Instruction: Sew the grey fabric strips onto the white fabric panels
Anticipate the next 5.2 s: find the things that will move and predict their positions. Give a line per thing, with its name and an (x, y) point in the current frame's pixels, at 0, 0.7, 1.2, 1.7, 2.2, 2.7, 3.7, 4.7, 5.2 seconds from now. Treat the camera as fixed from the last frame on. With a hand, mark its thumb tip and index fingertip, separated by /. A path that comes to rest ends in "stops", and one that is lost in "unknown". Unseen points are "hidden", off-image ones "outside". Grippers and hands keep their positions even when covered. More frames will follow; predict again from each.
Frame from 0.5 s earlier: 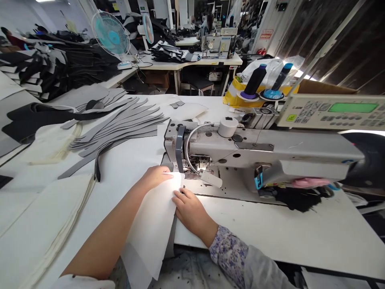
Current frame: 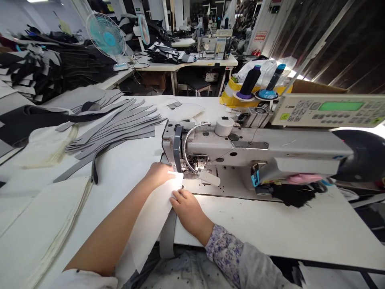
white fabric panel: (150, 221) (153, 215) (156, 187) (156, 175) (156, 172) (157, 167) hidden (156, 151) (158, 144)
grey fabric strip: (168, 234) (173, 225) (174, 224) (174, 226) (177, 217) (175, 208) (180, 190) (180, 180) (175, 105)
left hand: (173, 175)/(171, 173) (172, 185)/(169, 181) (168, 202)/(171, 206) (168, 194)/(174, 194) (166, 198)/(170, 200) (170, 191)/(174, 192) unknown
right hand: (177, 204)/(173, 205) (176, 194)/(174, 193) (173, 238)/(171, 228) (174, 227)/(169, 211) (173, 228)/(171, 214) (172, 223)/(171, 211) (173, 211)/(173, 207) (181, 193)/(178, 192) (181, 190)/(178, 183)

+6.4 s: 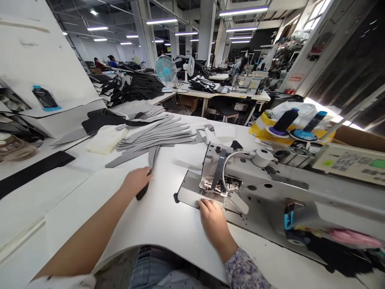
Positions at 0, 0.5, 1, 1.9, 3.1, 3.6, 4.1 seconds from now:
grey fabric strip: (153, 157) (165, 161) (197, 221) (195, 223) (194, 219) hidden hidden
white fabric panel: hidden hidden hidden hidden (2, 214) (30, 213) (53, 212)
left hand: (152, 177)/(150, 172) (145, 183)/(151, 180) (190, 210)/(192, 207) (201, 197)/(203, 190) (120, 179)/(124, 173) unknown
right hand: (202, 208)/(197, 202) (189, 219)/(185, 211) (198, 245)/(192, 235) (196, 236)/(190, 226) (195, 259)/(180, 250) unknown

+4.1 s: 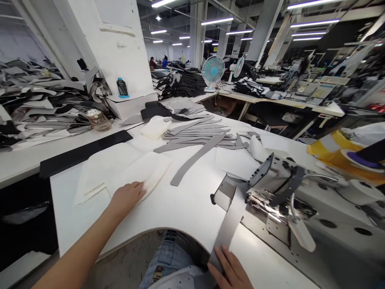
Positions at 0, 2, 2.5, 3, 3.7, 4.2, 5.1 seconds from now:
grey fabric strip: hidden (227, 249) (224, 248) (225, 245) (230, 243) (233, 244) (233, 223)
white fabric panel: (123, 173) (212, 224) (212, 223) (217, 221) (226, 192) (229, 185) (230, 176)

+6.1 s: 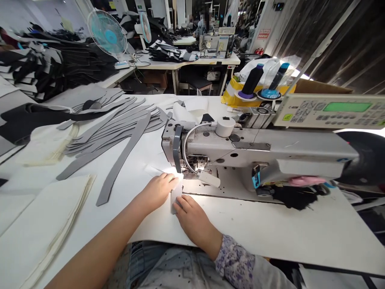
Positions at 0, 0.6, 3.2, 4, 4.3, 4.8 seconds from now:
grey fabric strip: (176, 195) (178, 188) (208, 107) stops
white fabric panel: (155, 161) (154, 157) (183, 108) stops
grey fabric strip: (122, 158) (122, 158) hidden (173, 214) (175, 221) (172, 217)
left hand: (165, 186)/(177, 182) (172, 184)/(179, 181) unknown
right hand: (178, 212)/(174, 207) (180, 202)/(176, 201) unknown

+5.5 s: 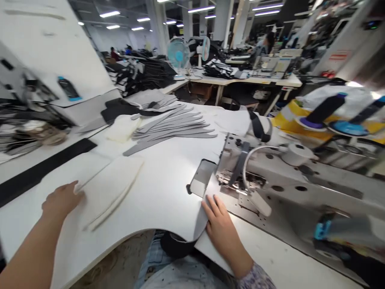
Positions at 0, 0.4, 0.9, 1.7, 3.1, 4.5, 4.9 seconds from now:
grey fabric strip: (203, 213) (205, 212) (205, 213) (204, 216) (201, 242) (201, 232) (204, 233)
white fabric panel: (75, 173) (54, 188) (55, 189) (82, 189) (184, 219) (192, 191) (196, 186)
left hand: (83, 184)/(83, 181) (52, 203)/(52, 210) (60, 197)/(65, 195) (106, 196)/(109, 193) (207, 179)/(202, 177) (204, 213)/(202, 205) (200, 210)/(199, 218)
right hand: (211, 220)/(202, 203) (205, 233)/(196, 219) (195, 263)/(187, 255) (201, 259)/(190, 247) (210, 212)/(202, 204) (207, 201)/(204, 196) (207, 226)/(206, 220)

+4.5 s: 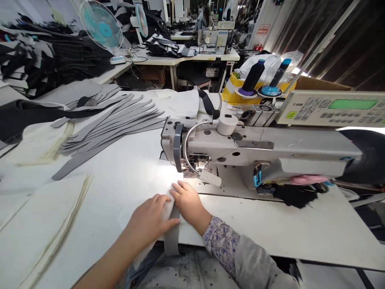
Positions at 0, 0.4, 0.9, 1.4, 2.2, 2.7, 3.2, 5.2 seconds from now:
grey fabric strip: (173, 229) (173, 230) (176, 229) (176, 215) (174, 207) (177, 197) (177, 185) (168, 113)
white fabric panel: (153, 193) (156, 187) (158, 176) (156, 169) (155, 166) (154, 162) (152, 156) (157, 139)
left hand: (170, 209)/(167, 203) (166, 209)/(167, 216) (165, 199)/(170, 201) (162, 199)/(171, 198) (164, 192)/(170, 194) (170, 187)/(175, 187) (171, 180)/(177, 179) (169, 123)/(168, 118)
right hand: (174, 196)/(170, 192) (175, 221)/(173, 216) (174, 229)/(171, 217) (173, 230)/(171, 217) (171, 232)/(170, 219) (171, 217)/(168, 206) (175, 204)/(171, 197) (179, 195)/(174, 190)

